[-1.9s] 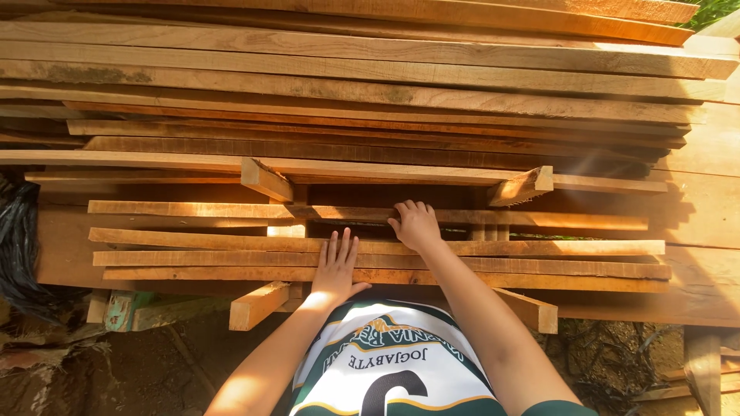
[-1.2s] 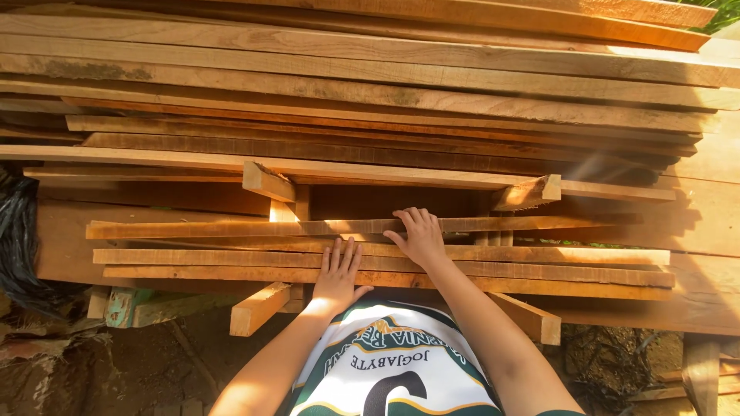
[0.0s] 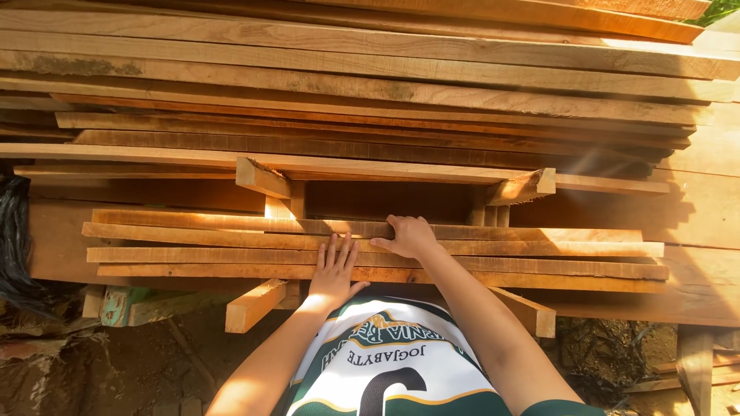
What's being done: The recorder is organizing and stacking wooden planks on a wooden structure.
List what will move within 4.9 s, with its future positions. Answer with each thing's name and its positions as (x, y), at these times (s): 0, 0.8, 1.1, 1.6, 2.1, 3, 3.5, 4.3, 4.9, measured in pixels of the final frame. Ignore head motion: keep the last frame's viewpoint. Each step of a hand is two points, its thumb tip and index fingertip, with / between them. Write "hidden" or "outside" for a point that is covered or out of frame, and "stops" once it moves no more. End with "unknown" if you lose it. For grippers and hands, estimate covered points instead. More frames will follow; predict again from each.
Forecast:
brown wooden plank: (368, 229) (369, 225) (377, 220) (375, 259) (381, 260) (376, 241) (372, 246) (370, 246) (377, 242)
slightly bowed wooden plank: (372, 245) (372, 245) (372, 245) (372, 245) (385, 226) (385, 215) stops
left hand: (369, 284)/(357, 242) (362, 261)/(353, 236) (365, 241)/(358, 220) (355, 280)/(351, 260) (358, 282)/(356, 263) (359, 248)/(358, 229) (366, 261)/(349, 240) (366, 285)/(353, 238) (346, 246)/(342, 236)
right hand: (373, 240)/(389, 224) (377, 232)/(390, 219) (382, 229)/(395, 215) (385, 268)/(395, 262) (387, 228)/(394, 218) (390, 245)/(399, 235) (385, 249)/(398, 240) (377, 253)/(391, 241) (390, 249)/(397, 237)

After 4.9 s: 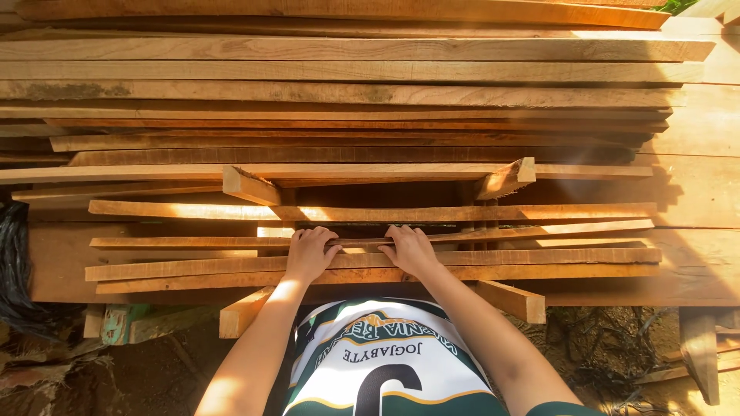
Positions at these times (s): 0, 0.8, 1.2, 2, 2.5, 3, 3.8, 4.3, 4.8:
brown wooden plank: (370, 242) (374, 241) (371, 243) (370, 240) (370, 243) (369, 243) (386, 242) stops
left hand: (340, 248)/(336, 238) (365, 286)/(345, 241) unknown
right hand: (383, 247)/(389, 236) (378, 240)/(388, 235) (375, 237)/(389, 233) (371, 244)/(385, 237) (365, 252)/(393, 242) (368, 252)/(391, 237) (379, 251)/(400, 235) (373, 237)/(401, 236) (383, 225)/(406, 246)

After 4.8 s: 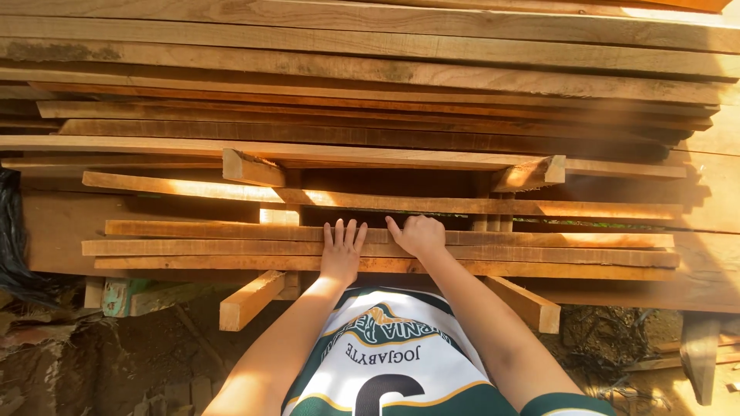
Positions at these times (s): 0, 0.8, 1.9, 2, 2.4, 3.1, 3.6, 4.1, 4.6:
slightly bowed wooden plank: (382, 202) (382, 202) (376, 227) (376, 224) (378, 220) (374, 223) (377, 222) (367, 223) (369, 224)
left hand: (351, 265)/(363, 224) (349, 255)/(363, 227) (368, 280)/(362, 224) (370, 276)/(362, 225) (372, 273)/(363, 228) (365, 283)/(362, 229) (361, 276)/(366, 226) (360, 279)/(358, 215) (353, 281)/(354, 217)
right hand: (391, 219)/(413, 241) (395, 219)/(409, 240) (379, 230)/(396, 222) (375, 225)/(399, 220) (373, 222)/(398, 215) (377, 215)/(401, 225) (379, 226)/(391, 205) (399, 282)/(397, 218) (396, 286)/(403, 217)

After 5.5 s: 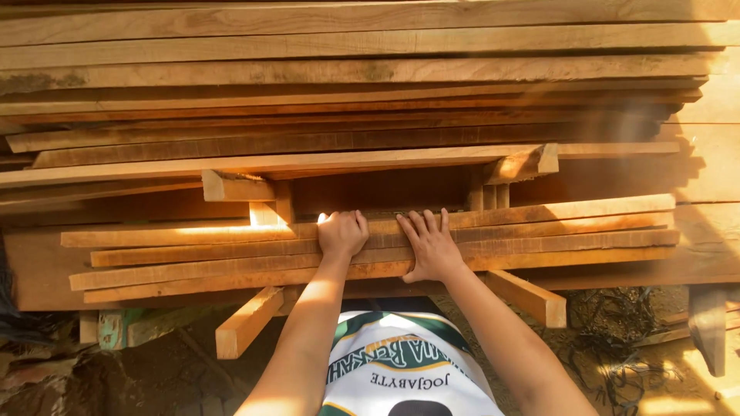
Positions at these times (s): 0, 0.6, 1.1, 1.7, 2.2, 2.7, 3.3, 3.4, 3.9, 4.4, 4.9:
left hand: (357, 213)/(354, 227) (329, 223)/(323, 235) (331, 219)/(329, 228) (349, 221)/(339, 221) (344, 216)/(335, 219) (365, 236)/(350, 213) (368, 250)/(352, 218) (377, 266)/(361, 229) (376, 288)/(369, 237) (372, 294)/(370, 238) (370, 287)/(367, 234)
right hand: (408, 279)/(399, 215) (410, 286)/(400, 218) (410, 210)/(416, 222) (411, 209)/(416, 222) (408, 205)/(411, 215) (406, 209)/(408, 213) (401, 206)/(408, 217) (396, 202)/(406, 214) (391, 208)/(400, 217) (379, 208)/(388, 224) (377, 207)/(385, 221)

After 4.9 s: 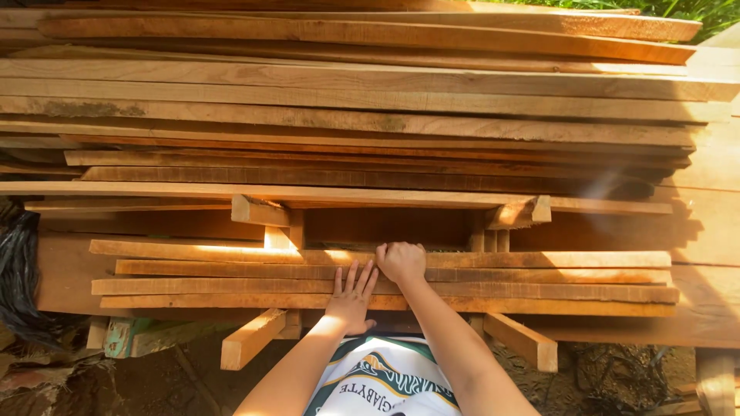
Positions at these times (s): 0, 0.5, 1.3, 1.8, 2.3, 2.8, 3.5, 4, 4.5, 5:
slightly bowed wooden plank: (379, 258) (369, 272) (375, 273) stops
long pale wooden plank: (327, 193) (327, 193) (338, 206) (356, 176) (362, 215) (342, 265) (356, 274) (355, 276) (348, 303) (351, 305)
left hand: (374, 323)/(375, 270) (378, 325)/(364, 264) (343, 220)/(337, 195) (332, 187)/(332, 175) (351, 225)/(331, 198) (363, 280)/(350, 259) (374, 300)/(364, 252) (368, 307)/(364, 249) (369, 318)/(363, 253) (368, 323)/(363, 254)
right hand: (386, 245)/(392, 259) (383, 277)/(391, 260) (407, 224)/(413, 203) (402, 190)/(420, 165) (432, 235)/(452, 205) (422, 281)/(432, 260) (398, 288)/(401, 269) (402, 286)/(400, 269) (393, 313)/(399, 301) (394, 315)/(392, 298)

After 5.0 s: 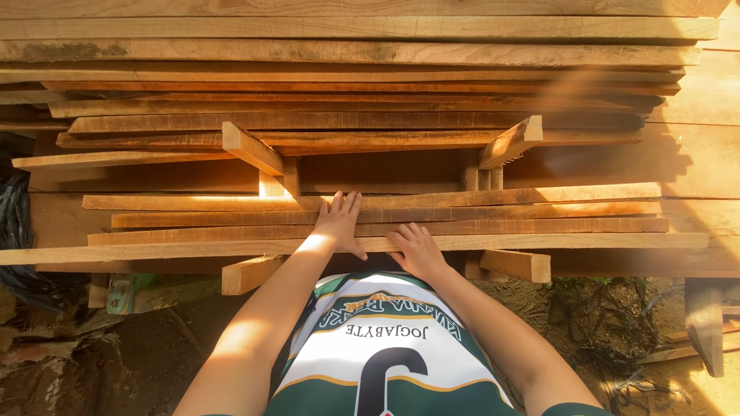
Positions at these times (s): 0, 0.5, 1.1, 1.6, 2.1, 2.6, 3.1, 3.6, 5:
left hand: (367, 261)/(358, 197) (351, 256)/(350, 236) (349, 253)/(350, 234) (357, 250)/(350, 233) (352, 255)/(351, 235) (358, 253)/(350, 236) (359, 253)/(353, 236) (357, 255)/(356, 235) (309, 20)/outside
right hand: (392, 254)/(389, 237) (390, 255)/(388, 237) (391, 254)/(391, 233) (384, 250)/(391, 233) (389, 254)/(391, 234) (384, 249)/(391, 234) (382, 252)/(385, 239) (374, 244)/(380, 225) (389, 14)/outside

